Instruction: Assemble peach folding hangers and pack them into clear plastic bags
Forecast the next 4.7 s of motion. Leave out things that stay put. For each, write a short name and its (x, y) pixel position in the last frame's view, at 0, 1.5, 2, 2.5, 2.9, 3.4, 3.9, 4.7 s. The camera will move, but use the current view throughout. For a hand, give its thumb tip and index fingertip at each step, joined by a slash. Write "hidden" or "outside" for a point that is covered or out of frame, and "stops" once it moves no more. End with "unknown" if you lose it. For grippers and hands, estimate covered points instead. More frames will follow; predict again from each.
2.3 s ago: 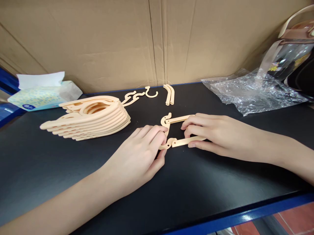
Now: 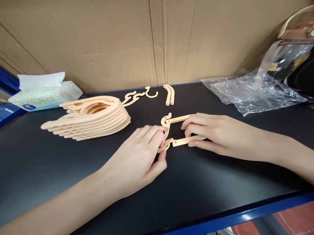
peach folding hanger arm: (197, 137) (197, 138) (197, 136) (198, 134) (198, 136) (197, 133) (199, 130) (196, 131)
peach hanger hook piece: (164, 148) (163, 137) (165, 144) (166, 142) (170, 146) (169, 146) (170, 148) (176, 154)
peach hanger hook piece: (167, 127) (167, 127) (167, 127) (167, 127) (167, 127) (167, 127) (167, 129) (172, 132)
left hand: (161, 149)/(161, 154) (161, 142)/(161, 149) (163, 145)/(164, 152) (165, 146)/(166, 149) (168, 148)/(168, 149) (168, 147)/(168, 150) (167, 150)/(167, 152) (172, 157)/(175, 156)
right hand: (191, 143)/(190, 143) (190, 143)/(189, 144) (191, 141)/(189, 141) (190, 139)/(190, 140) (190, 142)/(189, 143) (190, 136)/(189, 137) (193, 132)/(192, 133) (189, 135)/(187, 135)

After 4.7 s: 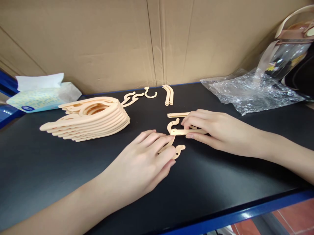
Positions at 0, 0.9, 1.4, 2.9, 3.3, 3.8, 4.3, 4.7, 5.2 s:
peach hanger hook piece: (176, 154) (172, 149) stops
left hand: (172, 157)/(175, 156) (170, 153)/(170, 150) (169, 152)/(171, 148) stops
right hand: (188, 134)/(187, 135) (189, 140)/(190, 142) (189, 136)/(187, 137) stops

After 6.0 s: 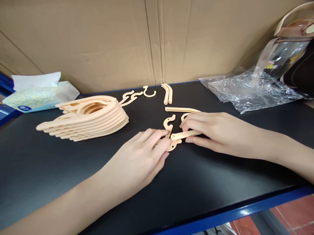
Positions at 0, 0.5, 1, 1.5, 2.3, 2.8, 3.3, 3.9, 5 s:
peach folding hanger arm: (195, 132) (194, 131) (193, 131) (193, 131) (194, 132) (193, 132) (196, 122) (197, 119) (198, 111)
right hand: (188, 138)/(186, 137) (188, 137)/(185, 137) (188, 137)/(186, 138) (187, 137)/(187, 138) (188, 137)/(187, 138) (187, 137)/(187, 138) (191, 133)/(185, 127) (189, 137)/(181, 137) (193, 133)/(183, 138)

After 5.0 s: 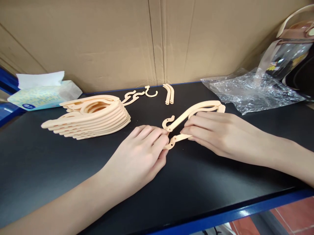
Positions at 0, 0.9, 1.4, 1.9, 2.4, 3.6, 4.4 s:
peach folding hanger arm: (200, 111) (202, 114) (200, 117) (200, 117) (198, 118) (197, 120) (197, 121)
peach hanger hook piece: (169, 146) (172, 147) (177, 156) (168, 155) (164, 152) (164, 162) (162, 157)
left hand: (166, 147)/(167, 147) (167, 145)/(167, 150) (168, 153)/(168, 162) (171, 154)/(162, 164) (163, 153)/(160, 161) (176, 158)/(162, 165) (177, 154)/(163, 153)
right hand: (195, 133)/(185, 138) (193, 125)/(189, 123) (191, 128)/(191, 128) (191, 128)/(190, 129) (190, 132)/(187, 132) (191, 145)/(184, 146) (190, 145)/(184, 147)

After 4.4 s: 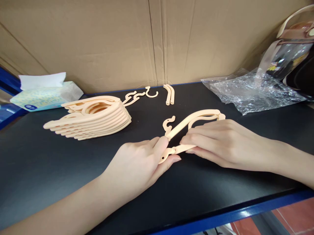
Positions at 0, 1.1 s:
left hand: (177, 155)/(163, 153) (171, 155)/(159, 160)

